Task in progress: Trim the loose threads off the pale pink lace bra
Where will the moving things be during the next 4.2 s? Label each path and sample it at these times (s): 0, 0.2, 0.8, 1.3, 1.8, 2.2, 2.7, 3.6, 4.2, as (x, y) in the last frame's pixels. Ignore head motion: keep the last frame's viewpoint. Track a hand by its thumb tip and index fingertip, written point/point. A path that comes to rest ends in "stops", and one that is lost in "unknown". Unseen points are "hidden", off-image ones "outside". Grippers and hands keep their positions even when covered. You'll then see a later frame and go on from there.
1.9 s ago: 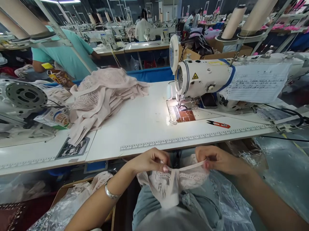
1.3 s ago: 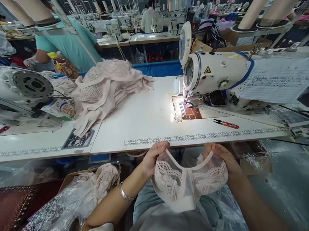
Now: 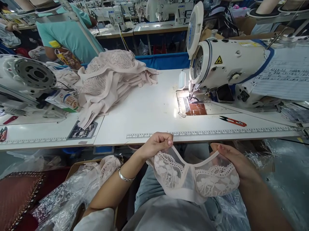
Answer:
pale pink lace bra: (192, 178) (192, 177) (192, 177) (185, 187) (208, 180) (192, 166) (189, 166) (187, 156) (189, 176)
left hand: (174, 141)/(163, 147) (175, 142)/(163, 147) (174, 142)/(163, 148) (191, 157)/(175, 155) (196, 157)/(193, 155) (189, 154)/(189, 154) (179, 149)/(178, 150) (172, 145)/(170, 145) (196, 170)/(192, 163)
right hand: (214, 144)/(224, 158) (214, 143)/(224, 158) (217, 143)/(226, 159) (205, 192)/(215, 192) (215, 167)/(217, 173) (197, 158)/(191, 158) (202, 168)/(207, 177) (213, 148)/(210, 148) (194, 161)/(198, 167)

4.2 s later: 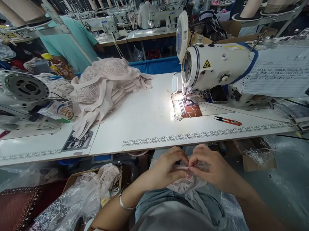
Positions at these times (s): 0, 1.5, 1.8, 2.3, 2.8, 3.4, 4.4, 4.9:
pale pink lace bra: (186, 182) (184, 169) (186, 169) (188, 169) (189, 169) (188, 169) (187, 168) (186, 165)
red thread snips: (228, 121) (228, 121) (228, 121) (228, 121) (228, 121) (228, 121) (227, 120) (208, 142)
left hand: (192, 175)/(189, 167) (183, 156)/(176, 162) (185, 158)/(178, 163) (186, 161)/(178, 167) (183, 161)/(176, 162) (197, 158)/(189, 162) (195, 154)/(189, 156) (192, 148)/(186, 150)
right hand: (191, 166)/(195, 171) (194, 160)/(191, 160) (199, 157)/(197, 158) (200, 154)/(201, 156) (200, 153)/(206, 150) (202, 156)/(202, 149) (221, 123)/(219, 120) (201, 141)/(203, 141)

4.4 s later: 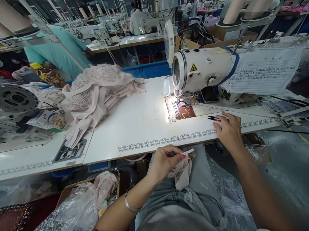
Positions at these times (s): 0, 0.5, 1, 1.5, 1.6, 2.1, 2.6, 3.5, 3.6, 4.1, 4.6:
red thread snips: (219, 119) (201, 141) (193, 155) (195, 153) (194, 152) (197, 150) (198, 153) (194, 158) (195, 159) (191, 156) (192, 157)
left hand: (189, 155)/(184, 157) (186, 149)/(181, 151) (185, 150)/(180, 152) (186, 151)/(180, 147) (186, 151)/(180, 147) (180, 152)/(183, 156) (184, 148)/(181, 152) (181, 145)/(178, 151) (181, 145)/(178, 151) (183, 146)/(179, 150) (184, 148)/(179, 151)
right hand: (213, 122)/(212, 120) (195, 141)/(197, 142) (182, 154)/(188, 161) (186, 151)/(188, 154) (184, 150)/(186, 155) (186, 147)/(191, 155) (188, 149)/(190, 152) (184, 154)/(186, 159) (185, 156)/(187, 160) (182, 155)/(185, 160) (182, 156)/(186, 160)

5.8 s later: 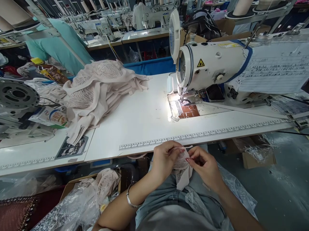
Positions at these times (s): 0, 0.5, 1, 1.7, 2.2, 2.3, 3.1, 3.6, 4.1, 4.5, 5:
red thread snips: (198, 160) (199, 158) (200, 158) (200, 158) (200, 160) (200, 160) (196, 153) (199, 155) (201, 155) (202, 156) (242, 158)
left hand: (181, 148)/(183, 150) (183, 148)/(184, 151) (189, 150)/(183, 149) (188, 151)/(185, 154) (190, 151)/(185, 154) (191, 152)/(186, 155) (190, 158)/(189, 160) (190, 157)/(190, 160) (190, 157)/(183, 153) (187, 158)/(184, 154) (172, 166)/(173, 170)
right hand: (187, 157)/(194, 163) (187, 156)/(188, 159) (188, 154)/(192, 161) (188, 155)/(190, 161) (188, 156)/(190, 163) (188, 158)/(191, 163) (190, 153)/(194, 158) (189, 153)/(192, 158) (190, 158)/(191, 158) (189, 153)/(192, 159) (221, 151)/(219, 153)

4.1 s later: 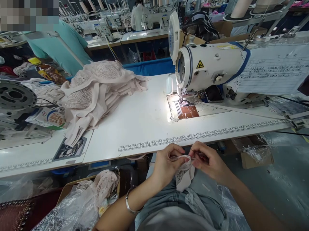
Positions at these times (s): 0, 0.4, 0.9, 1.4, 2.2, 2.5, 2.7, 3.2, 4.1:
pale pink lace bra: (184, 173) (185, 172) (188, 170) (181, 168) (176, 161) (175, 161) (179, 162) (185, 177) (188, 177)
red thread snips: (201, 156) (202, 156) (241, 158) (239, 157) (224, 153) (224, 151) (229, 149) (221, 162) (205, 164)
left hand: (190, 158)/(183, 154) (186, 159)/(184, 155) (171, 167)/(173, 171) (161, 160)/(160, 159) (157, 155)/(154, 150) (157, 155)/(154, 149) (159, 155)/(156, 149) (176, 173)/(179, 158) (187, 162)/(190, 167)
right hand: (189, 159)/(190, 159) (189, 154)/(192, 159) (221, 152)/(219, 153) (220, 150)/(220, 152) (208, 148)/(208, 150) (208, 147)/(209, 149) (211, 149)/(211, 151) (203, 165)/(210, 172) (192, 161)/(192, 166)

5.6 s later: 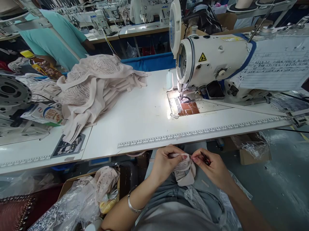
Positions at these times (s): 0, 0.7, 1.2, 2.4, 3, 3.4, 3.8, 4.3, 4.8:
pale pink lace bra: (184, 170) (185, 171) (184, 170) (180, 168) (180, 168) (180, 168) (179, 167) (180, 166) (177, 167)
red thread snips: (205, 158) (195, 157) (203, 152) (195, 161) (197, 161) (198, 161) (199, 160) (199, 160) (205, 160)
left hand: (190, 156)/(185, 156) (190, 158)/(189, 158) (187, 152)/(184, 154) (179, 146)/(176, 149) (179, 146)/(175, 149) (178, 146)/(175, 150) (178, 145)/(175, 149) (178, 147)/(175, 150) (178, 150)/(174, 155)
right hand: (192, 155)/(193, 163) (190, 157)/(190, 161) (196, 151)/(194, 153) (185, 162)/(188, 162) (185, 163)/(193, 166) (188, 161)/(192, 165) (189, 160)/(190, 161) (188, 160)/(190, 161) (194, 153)/(191, 157)

